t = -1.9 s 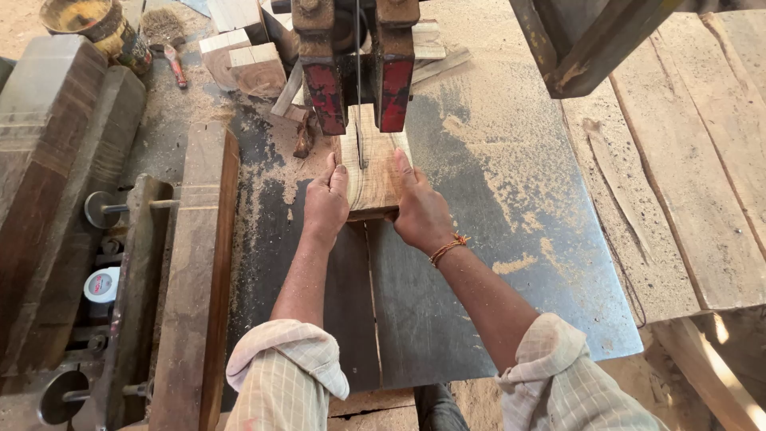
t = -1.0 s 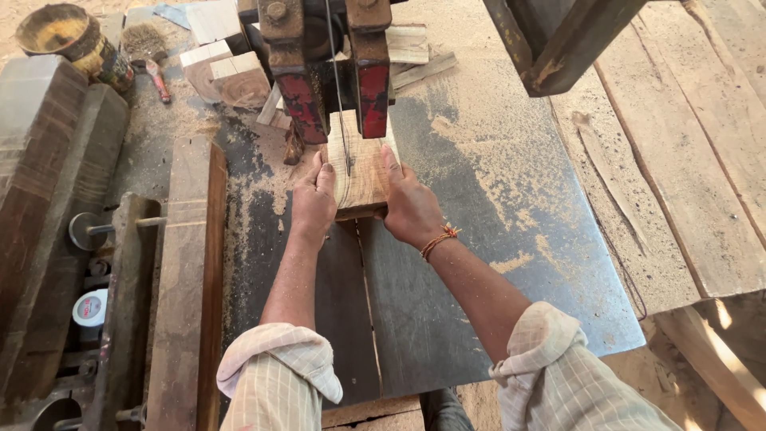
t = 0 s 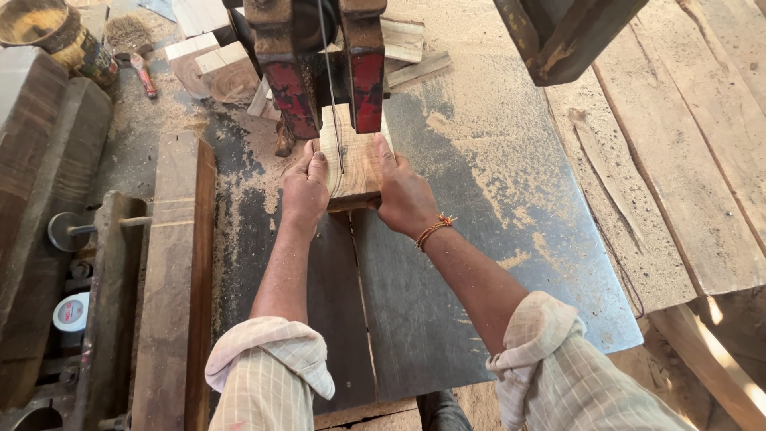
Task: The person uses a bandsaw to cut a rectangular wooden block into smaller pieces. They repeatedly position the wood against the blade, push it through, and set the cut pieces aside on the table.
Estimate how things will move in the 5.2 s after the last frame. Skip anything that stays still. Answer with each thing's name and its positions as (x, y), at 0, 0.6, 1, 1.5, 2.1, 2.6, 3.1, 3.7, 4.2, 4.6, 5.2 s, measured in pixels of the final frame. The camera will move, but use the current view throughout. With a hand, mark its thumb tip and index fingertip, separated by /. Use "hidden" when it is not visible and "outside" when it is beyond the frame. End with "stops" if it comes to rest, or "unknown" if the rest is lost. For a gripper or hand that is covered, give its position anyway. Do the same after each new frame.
thick wooden block: (353, 158) (351, 154) (352, 153) (353, 151) (352, 150) (366, 151) (369, 144) (406, 156) (540, 301) (540, 301) (518, 313)
flat wooden slab: hidden hidden hidden hidden hidden (325, 157) (290, 164) (261, 259) (260, 268) stops
left hand: (321, 149)/(312, 138) (320, 141)/(312, 134) (319, 142)/(326, 141) (319, 138)/(331, 141) (321, 133)/(327, 143) (303, 135)/(316, 136) (273, 185)/(273, 171) (237, 305)/(230, 295) (376, 411)/(342, 387) (477, 423)/(449, 387) (512, 372)/(466, 328)
right hand: (369, 203)/(385, 134) (370, 196)/(386, 131) (369, 193)/(386, 132) (371, 190)/(387, 130) (371, 186)/(384, 135) (374, 180)/(390, 120) (385, 180)/(390, 99) (434, 195)/(453, 135) (535, 380)/(552, 317) (579, 309)/(595, 277) (552, 350)/(540, 326)

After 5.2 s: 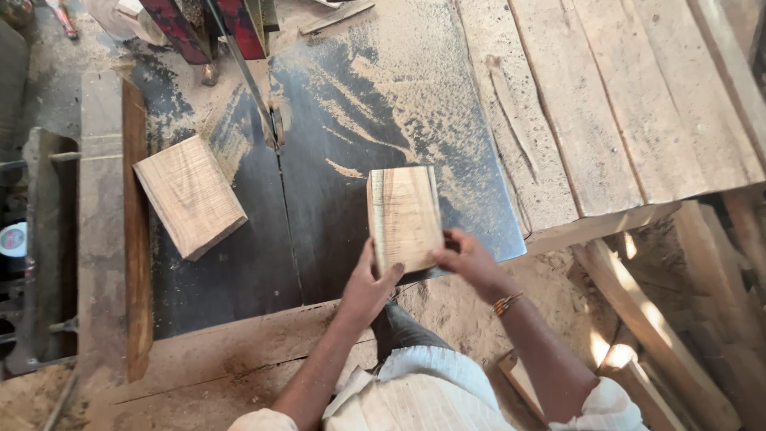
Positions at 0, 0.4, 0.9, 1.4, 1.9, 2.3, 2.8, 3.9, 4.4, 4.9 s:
thick wooden block: (405, 221) (363, 227) (340, 204) (337, 195) (324, 223) (340, 230) (397, 217) (360, 237) (321, 220) (301, 184)
left hand: (397, 267)/(368, 239) (287, 242)/(270, 237) (305, 233)/(277, 233) (327, 236)/(313, 251) (329, 264)/(321, 253) (323, 283)/(330, 268) (417, 325)/(396, 276) (354, 287)/(327, 274) (312, 262)/(285, 232) (278, 217)/(265, 192)
right hand: (433, 251)/(431, 237) (425, 251)/(435, 216) (375, 238)/(374, 193) (373, 226)/(375, 144) (376, 180)/(377, 152) (363, 252)/(368, 202) (451, 217)/(406, 232) (371, 264)/(382, 223) (334, 283)/(344, 199) (308, 243)/(313, 168)

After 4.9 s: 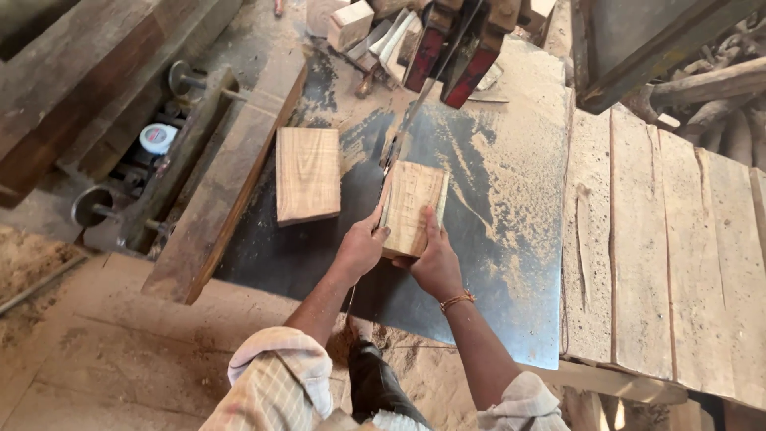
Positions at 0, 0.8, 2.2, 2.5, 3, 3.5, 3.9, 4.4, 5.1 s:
thick wooden block: (414, 211) (414, 195) (407, 196) (407, 196) (409, 195) (408, 191) (410, 186) stops
left hand: (388, 228)/(384, 202) (389, 208)/(383, 188) (396, 236)/(363, 219) (396, 235)/(366, 221) (399, 233)/(367, 218) (397, 228)/(367, 215) (399, 223)/(366, 211) (411, 220)/(400, 229) (413, 217)/(407, 230)
right hand: (394, 262)/(433, 204) (393, 244)/(434, 189) (402, 241)/(427, 192) (402, 241)/(427, 192) (407, 239)/(428, 189) (397, 232)/(429, 184) (399, 226)/(431, 180) (411, 221)/(433, 180) (409, 219)/(434, 178)

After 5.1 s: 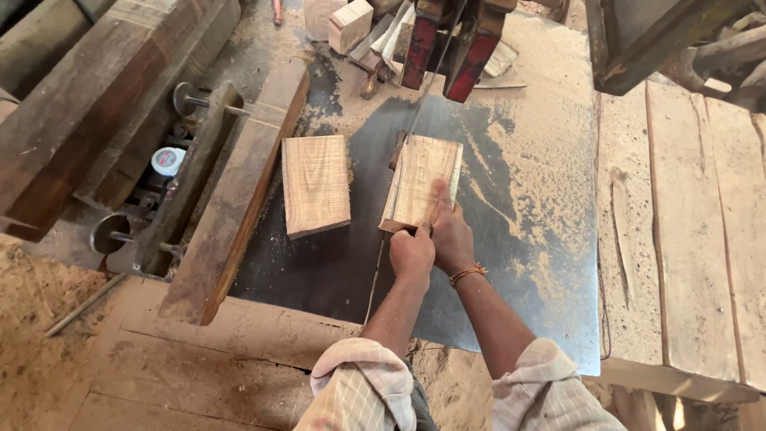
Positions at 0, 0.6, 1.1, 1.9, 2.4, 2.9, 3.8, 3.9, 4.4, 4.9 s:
thick wooden block: (423, 184) (423, 178) (423, 174) (424, 165) (427, 160) (427, 155) (429, 148) (430, 146) (431, 143) (431, 139)
left hand: (425, 221)/(421, 234) (428, 215)/(421, 229) (429, 211)/(421, 226) (432, 202)/(423, 215) (434, 197)/(425, 211) (428, 193)/(420, 211) (315, 255)/(276, 231) stops
right hand: (422, 223)/(446, 177) (424, 217)/(445, 173) (425, 212)/(444, 170) (428, 203)/(444, 160) (427, 198)/(446, 156) (424, 193)/(449, 150) (414, 198)/(451, 140) (413, 197)/(450, 141) (415, 191)/(453, 136) (416, 187)/(454, 133)

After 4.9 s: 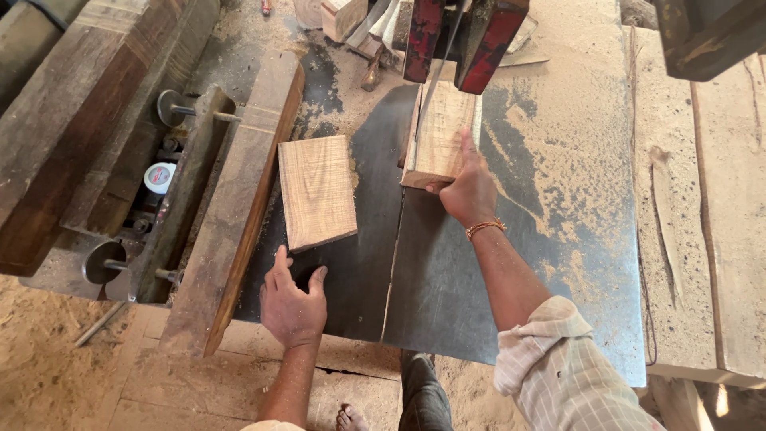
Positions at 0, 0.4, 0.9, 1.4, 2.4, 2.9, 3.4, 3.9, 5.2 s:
thick wooden block: (443, 135) (442, 132) (440, 127) (439, 125) (438, 120) (435, 119) (435, 117) (435, 114) (464, 122)
right hand: (428, 190)/(469, 127) (428, 186)/(471, 126) (427, 181)/(471, 123) (427, 175)/(471, 120) (425, 171)/(472, 118) (426, 170)/(472, 116) (426, 168)/(471, 115) (427, 167)/(473, 114) (465, 163)/(500, 110)

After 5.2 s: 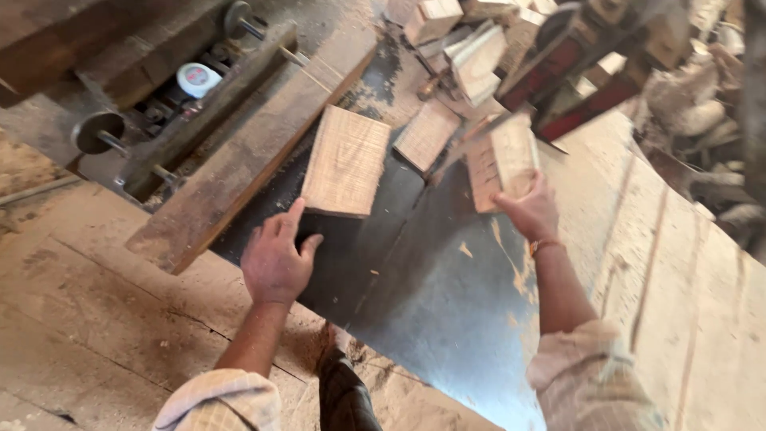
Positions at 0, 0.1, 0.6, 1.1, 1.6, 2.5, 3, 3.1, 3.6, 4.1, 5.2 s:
thick wooden block: (503, 163) (502, 205) (511, 275) (505, 271) (510, 312) (485, 329) (476, 304) (465, 291) (454, 222) (453, 212) (461, 198)
left hand: (318, 238)/(298, 199) (317, 244)/(295, 200) (318, 284)/(284, 226) (319, 286)/(289, 230) (317, 300)/(287, 251) (462, 370)/(421, 310) (459, 359)/(427, 313) (443, 331)/(421, 294) (430, 253)/(414, 224) (434, 242)/(416, 215) (459, 234)/(439, 244)
right hand: (491, 198)/(535, 167) (498, 247)/(538, 206) (515, 310)/(575, 268) (496, 313)/(528, 244) (537, 317)/(510, 302) (521, 353)/(531, 329) (483, 339)/(482, 311) (478, 314)/(479, 291) (473, 230)/(465, 211) (473, 219)/(461, 208) (479, 207)/(474, 190)

